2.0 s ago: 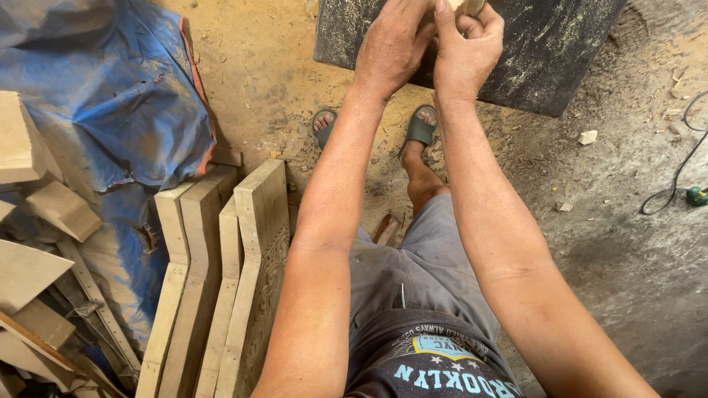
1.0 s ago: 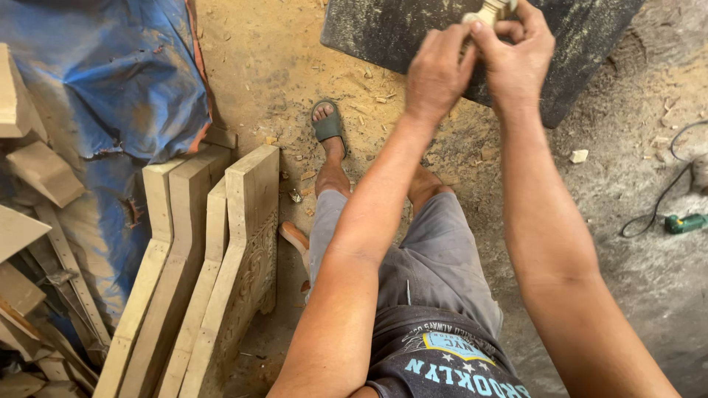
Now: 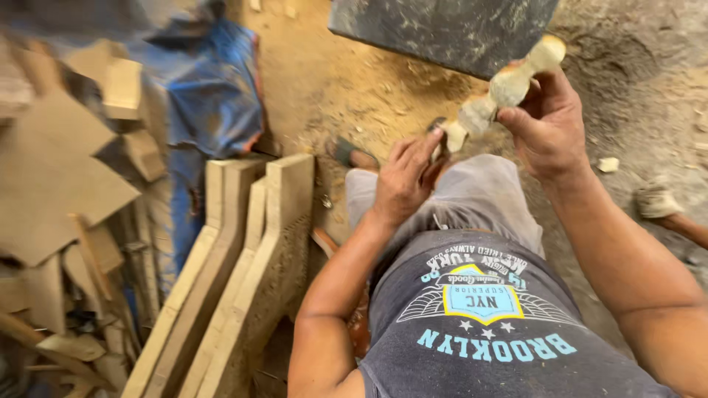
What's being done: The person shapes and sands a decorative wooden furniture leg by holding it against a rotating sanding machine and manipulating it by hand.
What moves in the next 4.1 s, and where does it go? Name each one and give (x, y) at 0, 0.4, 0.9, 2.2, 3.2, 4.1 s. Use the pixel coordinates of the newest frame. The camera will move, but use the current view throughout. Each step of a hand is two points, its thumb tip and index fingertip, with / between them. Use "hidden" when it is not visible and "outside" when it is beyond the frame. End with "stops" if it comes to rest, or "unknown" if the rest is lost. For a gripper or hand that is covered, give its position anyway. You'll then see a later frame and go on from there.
carved wooden furniture leg: (500, 93) (265, 152) outside (223, 277) (589, 131) outside
left hand: (444, 157)/(435, 131) (264, 219)/(266, 189) (44, 300)/(47, 277) (155, 246)/(207, 229) (543, 192)/(548, 143) (561, 23)/outside
right hand: (501, 113)/(516, 67) (417, 230)/(413, 191) (453, 234)/(450, 204) (253, 320)/(230, 273) (565, 161)/(590, 129) outside

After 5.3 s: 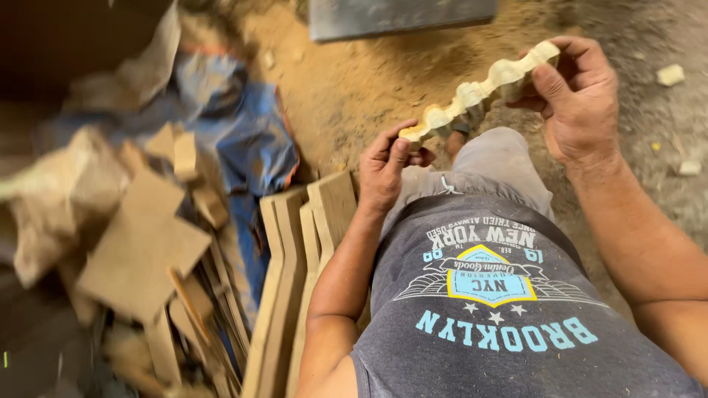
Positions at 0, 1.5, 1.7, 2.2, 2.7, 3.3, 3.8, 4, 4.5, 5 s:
carved wooden furniture leg: (478, 91) (565, 80) (571, 101) (505, 97) (503, 35) outside outside outside outside outside
left hand: (405, 139)/(414, 121) (505, 98)/(510, 104) (510, 108)/(514, 116) (440, 89)/(446, 84) (414, 41)/(417, 32) (394, 126)/(385, 133) (387, 133)/(378, 137) (396, 107)/(385, 116) outside outside
right hand: (541, 66)/(548, 48) (641, 183)/(641, 170) (642, 139)/(679, 89) (528, 111)/(539, 87) (503, 69)/(523, 42) outside outside (645, 2)/(698, 3) outside outside

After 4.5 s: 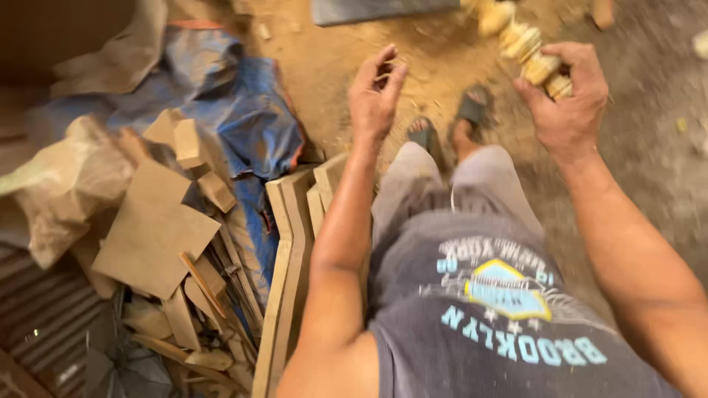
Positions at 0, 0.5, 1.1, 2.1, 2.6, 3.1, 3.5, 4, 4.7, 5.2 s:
carved wooden furniture leg: (518, 42) (416, 23) outside outside outside outside outside outside outside outside
left hand: (407, 75)/(395, 57) (378, 24)/outside outside outside outside outside outside outside outside outside
right hand: (520, 94)/(549, 69) (426, 51)/(434, 25) outside outside outside outside outside outside outside outside

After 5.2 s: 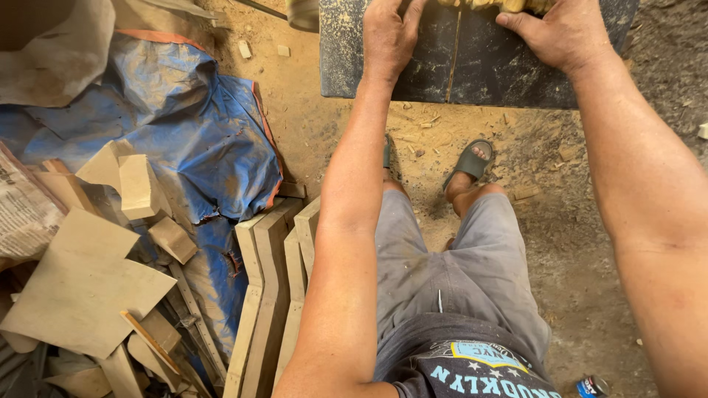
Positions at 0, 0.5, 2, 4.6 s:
carved wooden furniture leg: (482, 3) (482, 5) (475, 0) outside
left hand: outside outside (420, 0)/outside (421, 11)/(410, 5)
right hand: (504, 23)/(515, 8) (509, 20)/(524, 1) (509, 9)/outside outside

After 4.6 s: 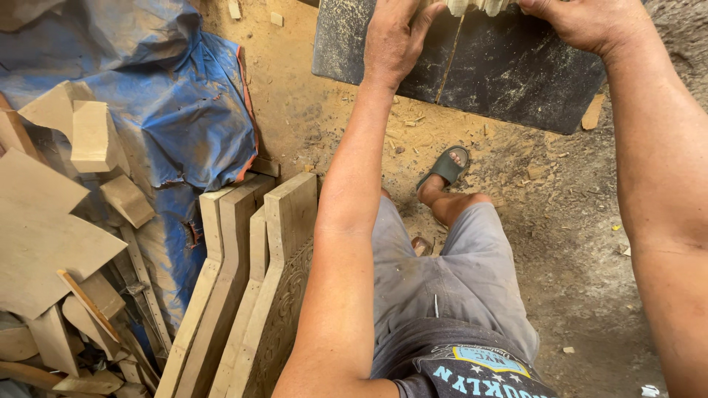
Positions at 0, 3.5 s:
left hand: (439, 10)/(429, 1) (426, 21)/(416, 1)

